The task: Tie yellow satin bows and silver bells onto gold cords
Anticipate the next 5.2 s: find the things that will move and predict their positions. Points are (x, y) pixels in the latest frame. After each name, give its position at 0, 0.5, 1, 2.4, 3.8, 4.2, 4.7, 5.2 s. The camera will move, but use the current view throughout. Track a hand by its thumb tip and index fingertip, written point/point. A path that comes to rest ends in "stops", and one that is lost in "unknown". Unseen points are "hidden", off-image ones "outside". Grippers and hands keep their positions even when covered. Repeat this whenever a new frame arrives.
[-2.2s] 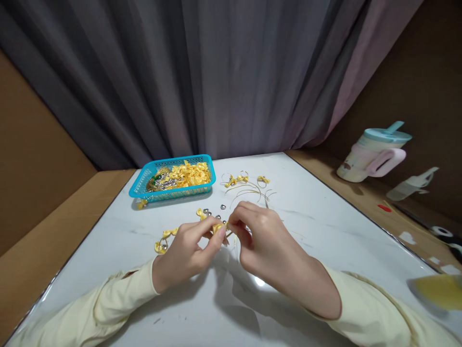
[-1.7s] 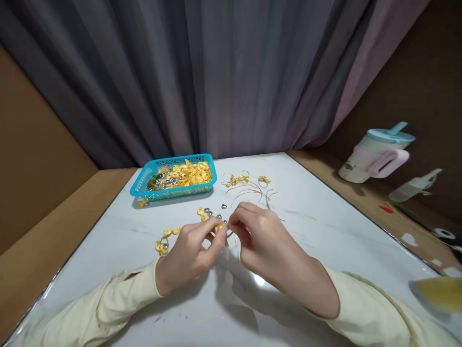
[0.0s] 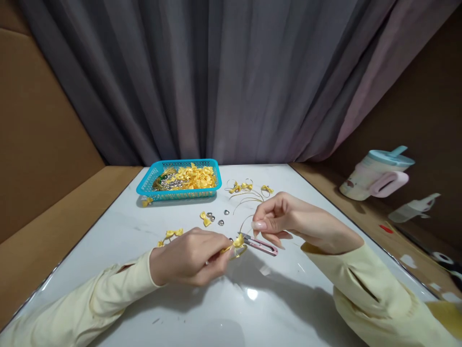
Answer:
yellow satin bow with silver bell on gold cord: (237, 243) (216, 203) (210, 193) (223, 211) (229, 233) stops
left hand: (227, 250)/(226, 265) (213, 210)/(213, 218) (205, 195)/(209, 207) (213, 208)/(217, 227) (225, 227)/(216, 249) (224, 227)/(211, 246) (226, 231)/(215, 250) (225, 228)/(216, 249)
right hand: (253, 227)/(260, 238) (257, 272)/(233, 249) (239, 275)/(228, 286) (241, 227)/(232, 233) (257, 240)/(259, 269) (260, 238)/(256, 264) (261, 242)/(260, 269) (258, 237)/(242, 250)

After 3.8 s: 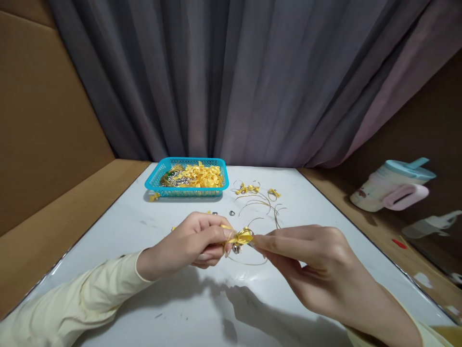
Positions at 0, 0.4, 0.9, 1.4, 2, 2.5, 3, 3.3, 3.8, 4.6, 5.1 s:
yellow satin bow with silver bell on gold cord: (240, 237) (239, 240) (240, 242) (240, 241) (239, 240) (238, 229) (232, 214) (242, 235) (240, 241) (235, 242) (234, 242)
left hand: (235, 231)/(226, 252) (234, 231)/(221, 249) (237, 235)/(225, 253) (235, 232)/(226, 252) (232, 227)/(222, 247) (234, 224)/(228, 244) (227, 216)/(228, 232) (232, 241)/(229, 254) (234, 248)/(232, 260) (242, 248)/(236, 256) (234, 243)/(234, 254)
right hand: (268, 247)/(269, 277) (271, 246)/(266, 272) (273, 249)/(271, 278) (270, 244)/(252, 256) (268, 243)/(251, 255) (277, 255)/(273, 267) (251, 255)/(254, 266) (254, 246)/(253, 259) (255, 239)/(244, 255) (251, 237)/(241, 251) (244, 238)/(240, 249)

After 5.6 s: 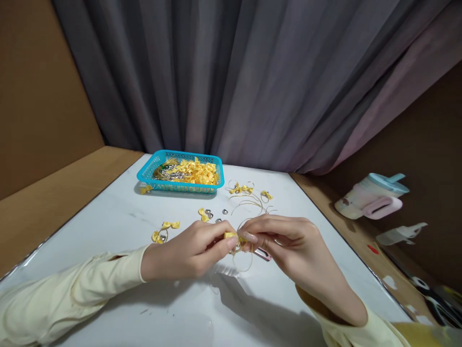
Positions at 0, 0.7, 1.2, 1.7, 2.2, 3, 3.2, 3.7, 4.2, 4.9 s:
yellow satin bow with silver bell on gold cord: (234, 239) (240, 238) (238, 241) (238, 239) (238, 238) (237, 225) (237, 231) (233, 208) (236, 213) (238, 219)
left hand: (233, 240)/(230, 254) (237, 239)/(230, 254) (242, 235)/(231, 253) (242, 234)/(234, 254) (244, 225)/(236, 251) (229, 236)/(228, 245) (229, 245)/(225, 248) (227, 212)/(225, 225) (229, 214)/(229, 229) (232, 217)/(231, 234)
right hand: (246, 234)/(241, 247) (259, 231)/(253, 242) (253, 241)/(238, 247) (258, 241)/(239, 245) (258, 243)/(241, 243) (246, 262)/(240, 261) (273, 256)/(273, 249) (240, 253)/(237, 250) (250, 234)/(245, 250) (252, 234)/(241, 243)

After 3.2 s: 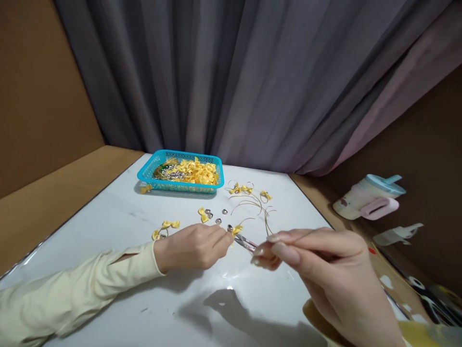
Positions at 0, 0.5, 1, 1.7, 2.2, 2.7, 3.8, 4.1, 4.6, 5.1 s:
yellow satin bow with silver bell on gold cord: (236, 230) (232, 208) (235, 213) (238, 219) (238, 222) (239, 229) (241, 244) (241, 246) (239, 250) (237, 249)
left hand: (228, 244)/(225, 247) (226, 212)/(225, 225) (229, 213)/(229, 229) (231, 216)/(230, 233) (232, 219)/(229, 236) (233, 224)/(227, 241) (238, 242)/(227, 255) (238, 243)/(228, 255) stops
right hand: (271, 254)/(271, 248) (239, 252)/(236, 249) (249, 233)/(244, 249) (251, 233)/(240, 242) (252, 237)/(239, 244) (254, 238)/(243, 249) (263, 253)/(250, 273) (262, 252)/(258, 282) (257, 254)/(246, 274) (254, 254)/(250, 281)

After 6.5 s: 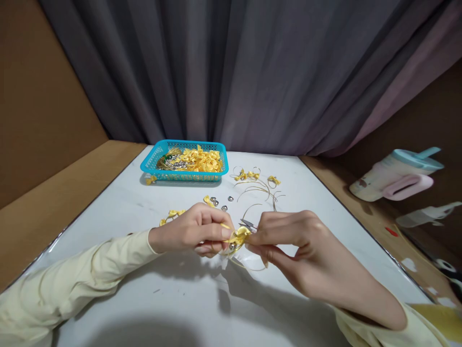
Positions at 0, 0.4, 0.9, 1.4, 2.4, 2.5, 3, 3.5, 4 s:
yellow satin bow with silver bell on gold cord: (238, 237) (238, 241) (240, 237) (241, 239) (240, 238) (239, 236) (239, 232) (239, 228) (234, 237)
left hand: (237, 234)/(225, 247) (237, 244)/(227, 255) (239, 239)/(226, 250) (238, 240)/(227, 251) (236, 241)/(228, 253) (234, 237)/(226, 250) (233, 236)/(225, 248) (230, 234)/(225, 245) (230, 241)/(219, 252)
right hand: (255, 241)/(245, 263) (255, 246)/(246, 270) (255, 247)/(251, 269) (259, 249)/(261, 272) (247, 247)/(254, 270) (245, 247)/(253, 266) (241, 240)/(244, 256) (259, 225)/(254, 227) (244, 232)/(243, 245)

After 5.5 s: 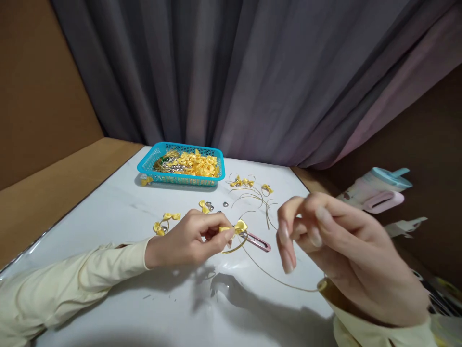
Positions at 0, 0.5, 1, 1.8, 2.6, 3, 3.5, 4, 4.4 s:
yellow satin bow with silver bell on gold cord: (237, 229) (239, 222) (237, 221) (229, 219) (230, 238) (230, 240) stops
left hand: (231, 233)/(226, 247) (234, 224)/(225, 241) (231, 226)/(225, 241) (222, 226)/(224, 234) (222, 245)/(226, 250) stops
right hand: (310, 210)/(316, 245) (268, 209)/(282, 234) (265, 210)/(274, 225) (252, 218)/(259, 236) (250, 242)/(239, 242) (245, 250)/(244, 260) (243, 254)/(239, 261) (246, 257)/(236, 260) (253, 254)/(243, 259)

